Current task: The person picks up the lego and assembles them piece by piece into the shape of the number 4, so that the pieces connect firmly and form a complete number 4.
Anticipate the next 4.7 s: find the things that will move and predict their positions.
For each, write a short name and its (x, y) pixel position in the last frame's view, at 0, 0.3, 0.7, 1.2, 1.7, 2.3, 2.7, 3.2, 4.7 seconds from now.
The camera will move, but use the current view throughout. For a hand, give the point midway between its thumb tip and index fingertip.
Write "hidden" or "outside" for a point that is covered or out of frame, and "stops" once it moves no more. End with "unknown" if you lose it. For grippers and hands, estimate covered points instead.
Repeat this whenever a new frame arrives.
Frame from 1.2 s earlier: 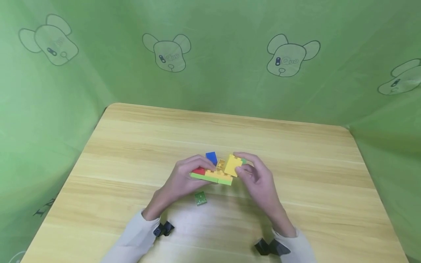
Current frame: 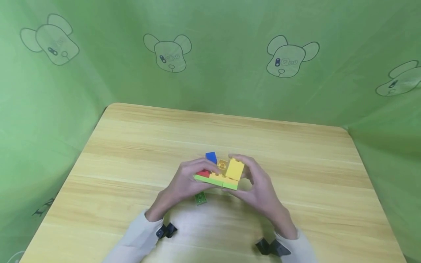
long lego base of green, yellow and red bricks: (217, 180) (218, 182) (219, 182) (221, 180) (228, 174) (231, 171) stops
tall yellow lego brick: (235, 169) (237, 171) (235, 172) (239, 171) (247, 167) (252, 165) stops
left hand: (229, 179) (230, 180) (231, 182) (232, 178) (227, 169) (224, 160) (223, 158) (223, 158) (219, 157)
right hand: (239, 173) (240, 175) (239, 175) (244, 173) (251, 169) (255, 166) stops

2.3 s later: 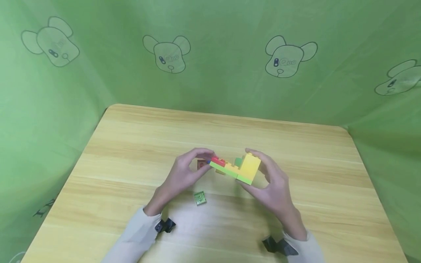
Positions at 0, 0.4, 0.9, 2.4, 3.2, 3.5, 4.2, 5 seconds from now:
blue lego brick: (209, 161) (210, 157) (210, 158) (206, 158) (204, 150) (206, 148) (208, 148) (217, 153)
left hand: (223, 160) (223, 158) (223, 158) (218, 157) (215, 145) (215, 141) (217, 140) (229, 154)

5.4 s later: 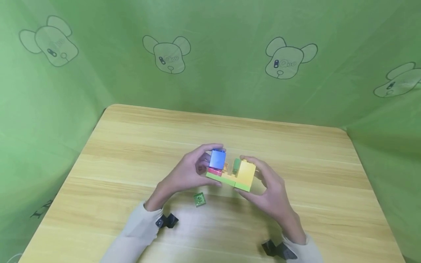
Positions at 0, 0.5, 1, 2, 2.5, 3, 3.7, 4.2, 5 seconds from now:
long lego base of green, yellow and red bricks: (228, 180) (228, 183) (228, 184) (227, 180) (221, 168) (204, 156) stops
tall yellow lego brick: (247, 172) (246, 174) (245, 175) (244, 170) (235, 156) (217, 144) stops
blue lego brick: (218, 159) (217, 164) (216, 165) (216, 161) (207, 154) (189, 145) stops
small lime green lego brick: (199, 199) (199, 199) (199, 199) (199, 199) (199, 199) (199, 199) (199, 199) (199, 202) (214, 186)
left hand: (231, 165) (231, 171) (231, 173) (233, 162) (223, 154) (205, 145) stops
right hand: (250, 173) (250, 174) (250, 175) (249, 170) (254, 166) (241, 169) (210, 196) (206, 200) (219, 183)

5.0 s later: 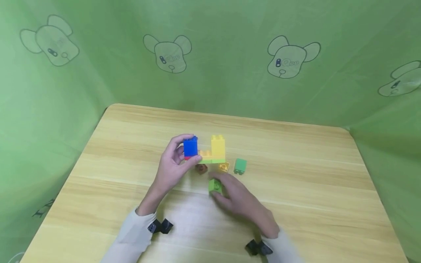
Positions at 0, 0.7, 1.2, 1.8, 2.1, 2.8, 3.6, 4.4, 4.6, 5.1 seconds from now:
long lego base of green, yellow and red bricks: (205, 158) (205, 159) (210, 163) (218, 175) (220, 179) stops
tall yellow lego brick: (218, 145) (218, 147) (224, 151) (233, 165) (236, 170) stops
blue lego brick: (191, 147) (191, 147) (196, 150) (206, 159) (210, 162) (209, 162) (211, 162) (211, 161) stops
small lime green lego brick: (215, 186) (236, 164) (243, 157) (247, 151) (243, 154) stops
left hand: (207, 147) (207, 148) (212, 150) (223, 160) (226, 163) (225, 162) (228, 162) (228, 160) stops
right hand: (221, 183) (245, 164) (253, 154) (258, 148) (255, 153) (244, 165) stops

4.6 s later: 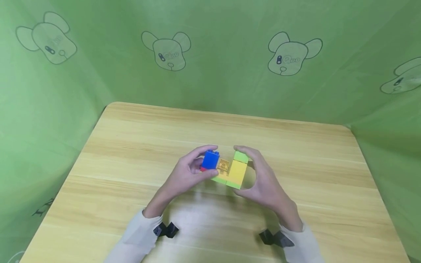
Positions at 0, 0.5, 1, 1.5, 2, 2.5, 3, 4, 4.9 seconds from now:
long lego base of green, yellow and red bricks: (222, 179) (222, 177) (225, 169) (227, 169) (227, 169) (227, 169) (226, 169) (224, 177) (224, 181)
tall yellow lego brick: (238, 171) (238, 169) (243, 164) (244, 164) (245, 164) (246, 164) (244, 164) (241, 168) (242, 172)
blue lego brick: (210, 160) (210, 158) (217, 151) (219, 150) (219, 151) (219, 151) (218, 152) (214, 159) (213, 163)
small lime green lego brick: (241, 157) (241, 155) (247, 150) (249, 150) (249, 151) (250, 151) (248, 151) (245, 155) (245, 158)
small brown lego brick: hidden hidden hidden (201, 166) (201, 166) (197, 159) (201, 147) (213, 141) (217, 149)
left hand: (227, 159) (227, 157) (214, 146) (218, 160) (216, 165) (212, 156) (213, 142) (222, 139) (230, 164)
right hand: (244, 167) (245, 166) (250, 160) (252, 160) unknown

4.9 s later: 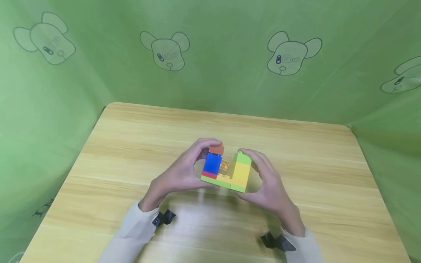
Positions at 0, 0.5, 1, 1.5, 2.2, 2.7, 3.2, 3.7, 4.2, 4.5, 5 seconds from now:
long lego base of green, yellow and red bricks: (223, 182) (223, 183) (222, 178) (219, 166) (215, 163) (213, 163) (212, 162) stops
tall yellow lego brick: (241, 172) (241, 174) (239, 168) (232, 154) (228, 151) (226, 150) (225, 149) (223, 148) stops
blue lego brick: (212, 164) (212, 165) (210, 160) (204, 152) (200, 150) (199, 150) (197, 150) stops
small lime green lego brick: (244, 159) (243, 160) (241, 154) (232, 140) (227, 137) (226, 136) (224, 136) (222, 134) stops
small brown lego brick: (216, 149) (215, 152) (213, 148) (205, 140) (199, 138) (198, 138) (196, 137) (193, 137) stops
dark green lego brick: hidden hidden hidden (242, 165) (240, 164) (240, 163) (239, 160) (225, 167) stops
left hand: (229, 165) (229, 167) (228, 162) (219, 146) (215, 144) (213, 144) (211, 143) (209, 142) stops
right hand: (247, 170) (245, 171) (248, 165) (247, 159) (251, 158) (249, 162) (244, 162) (231, 161) stops

